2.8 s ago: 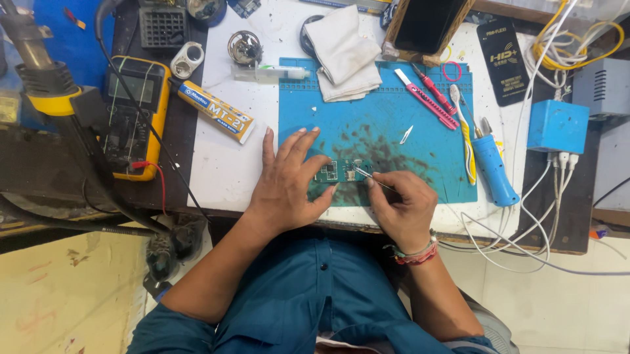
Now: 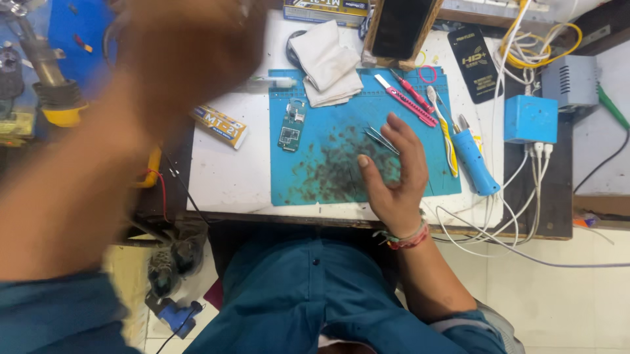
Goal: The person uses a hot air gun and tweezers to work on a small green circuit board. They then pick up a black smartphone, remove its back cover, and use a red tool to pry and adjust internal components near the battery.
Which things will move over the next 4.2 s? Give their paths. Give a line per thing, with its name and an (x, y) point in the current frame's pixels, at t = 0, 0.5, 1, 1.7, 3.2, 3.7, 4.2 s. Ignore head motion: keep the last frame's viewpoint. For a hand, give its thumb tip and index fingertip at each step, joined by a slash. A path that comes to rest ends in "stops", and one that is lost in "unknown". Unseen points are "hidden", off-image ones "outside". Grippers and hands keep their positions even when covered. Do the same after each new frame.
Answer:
black smartphone: hidden (355, 106) (362, 138) (334, 163) (340, 182) (341, 178) (328, 171)
dark grey phone back cover: hidden (355, 106) (362, 138) hidden hidden hidden hidden
left hand: (279, 12)/outside (312, 88)/(325, 96) (294, 21)/(285, 25) (337, 185)/(348, 147) (312, 189)/(344, 158) (316, 186)/(343, 156) (322, 176)/(329, 159)
right hand: (363, 160)/(384, 131) (369, 123)/(364, 113) (375, 151)/(375, 139) (353, 171)/(349, 158) (363, 182)/(377, 179) (358, 191)/(369, 186) (359, 182)/(374, 184)

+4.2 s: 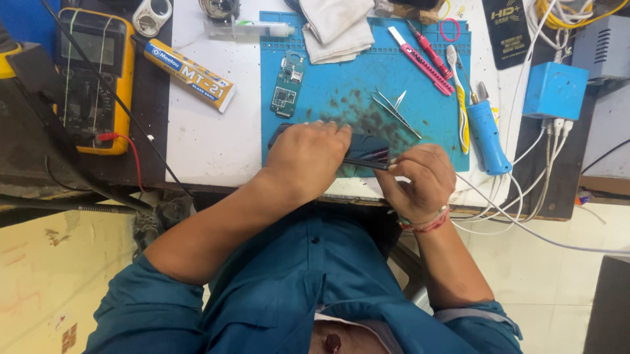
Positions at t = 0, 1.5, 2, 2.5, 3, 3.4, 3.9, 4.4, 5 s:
black smartphone: (340, 148) (344, 137) (332, 110) (334, 113) (323, 103) (328, 107) (352, 126) stops
left hand: (332, 152)/(341, 131) (299, 143)/(320, 134) (341, 108)/(345, 94) (353, 114)/(348, 99) (353, 118)/(323, 70) (358, 122)/(320, 69) (361, 150)/(332, 72) (374, 162)/(333, 79) (371, 163)/(333, 80)
right hand: (376, 165)/(394, 170) (394, 127)/(391, 105) (351, 167)/(364, 139) (374, 164)/(379, 145) (361, 166)/(369, 151) (362, 162)/(372, 151) (378, 116)/(395, 86) (384, 104)/(387, 73) (383, 113)/(395, 76)

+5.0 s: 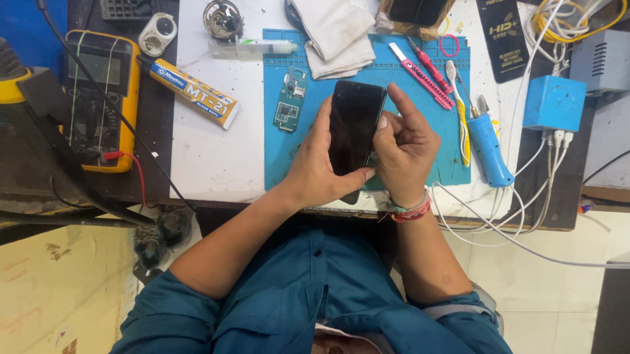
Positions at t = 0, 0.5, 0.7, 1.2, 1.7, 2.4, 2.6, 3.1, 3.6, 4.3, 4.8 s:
black smartphone: (354, 138) (360, 140) (361, 139) (365, 152) (360, 167) (356, 177) (355, 179) (352, 168) (351, 152) (344, 160) (339, 155)
left hand: (369, 173)/(332, 92) (372, 177)/(335, 93) (370, 176)/(336, 93) (358, 192)/(353, 107) (365, 198)/(367, 119) (353, 197)/(371, 139) (352, 190)/(368, 142) (349, 173)/(364, 135) (350, 168)/(354, 127) (341, 166)/(357, 131) (338, 162)/(362, 130)
right hand: (381, 124)/(392, 88) (392, 111)/(392, 93) (398, 106)/(392, 97) (405, 123)/(398, 109) (411, 81)/(399, 94) (419, 104)/(398, 117) (429, 115)/(398, 121) (399, 120)/(390, 115) (307, 229)/(336, 214) (316, 229)/(338, 200) (389, 75)/(379, 101)

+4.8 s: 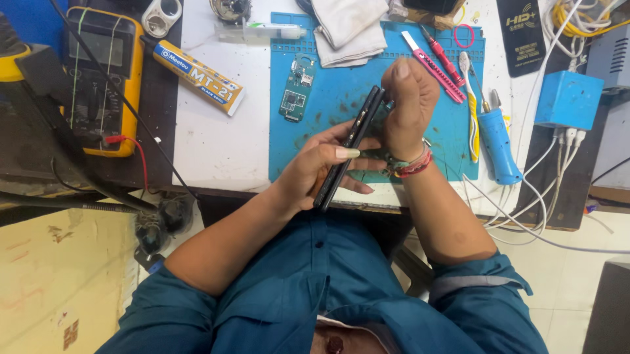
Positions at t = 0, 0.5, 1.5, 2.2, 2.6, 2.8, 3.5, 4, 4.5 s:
black smartphone: (348, 148) (353, 153) (323, 126) (324, 130) (323, 129) (326, 126) (328, 143) stops
dark grey phone back cover: (352, 148) (358, 155) (330, 125) (337, 124) (331, 123) (333, 121) (332, 142) stops
left hand: (347, 155)/(372, 123) (346, 152)/(383, 137) (318, 110)/(300, 67) (298, 100)/(305, 64) (304, 98)/(304, 69) (296, 94)/(300, 62) (283, 89)/(322, 64) (287, 92)/(321, 66) (289, 92)/(328, 73)
right hand: (404, 67)/(391, 94) (431, 65)/(403, 97) (341, 156)/(344, 116) (339, 159)/(345, 118) (326, 163)/(340, 121) (323, 164)/(338, 122) (357, 88)/(349, 77) (362, 87)/(359, 81) (383, 83)/(379, 78)

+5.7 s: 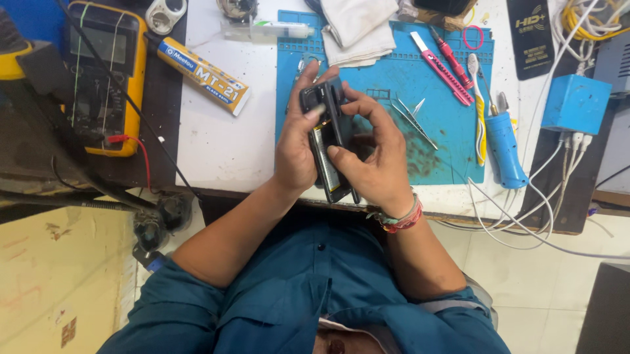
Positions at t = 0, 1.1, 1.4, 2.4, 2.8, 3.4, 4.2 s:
black smartphone: (324, 144) (330, 146) (333, 147) (338, 145) (337, 152) stops
dark grey phone back cover: (343, 138) (350, 139) (367, 136) (426, 113) stops
left hand: (312, 113)/(318, 64) (338, 131)/(329, 77) (340, 134)/(330, 80) (308, 104)/(343, 84) (343, 122)/(346, 113) (352, 128)/(356, 120) (351, 125)/(358, 119)
right hand: (335, 150)/(345, 109) (345, 154)/(359, 116) (360, 145)/(378, 111) (350, 200)/(342, 155) (379, 154)/(366, 150) (376, 155)/(367, 155) (374, 153)/(367, 154)

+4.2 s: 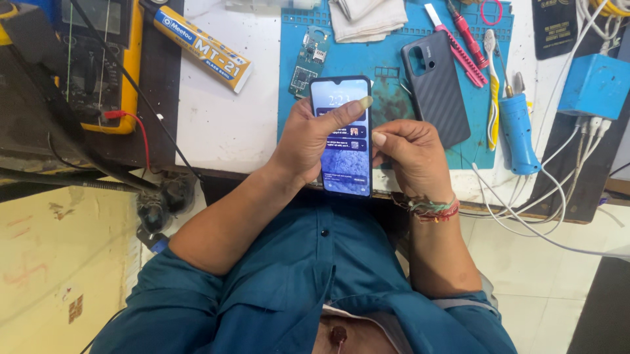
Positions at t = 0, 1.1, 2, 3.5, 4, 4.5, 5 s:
black smartphone: (343, 136) (338, 119) (348, 123) (390, 96) (388, 100) (338, 118) (341, 114)
left hand: (357, 103)/(364, 98) (270, 52)/(355, 60) (279, 58)/(354, 62) (348, 137)/(365, 133) (349, 133)/(341, 95) (333, 121)/(357, 108) (335, 140)/(353, 115)
right hand: (380, 135)/(372, 135) (346, 171)/(360, 115) (378, 146)/(369, 121) (419, 125)/(400, 102) (398, 132)/(401, 102) (395, 135)/(400, 121) (349, 163)/(366, 119)

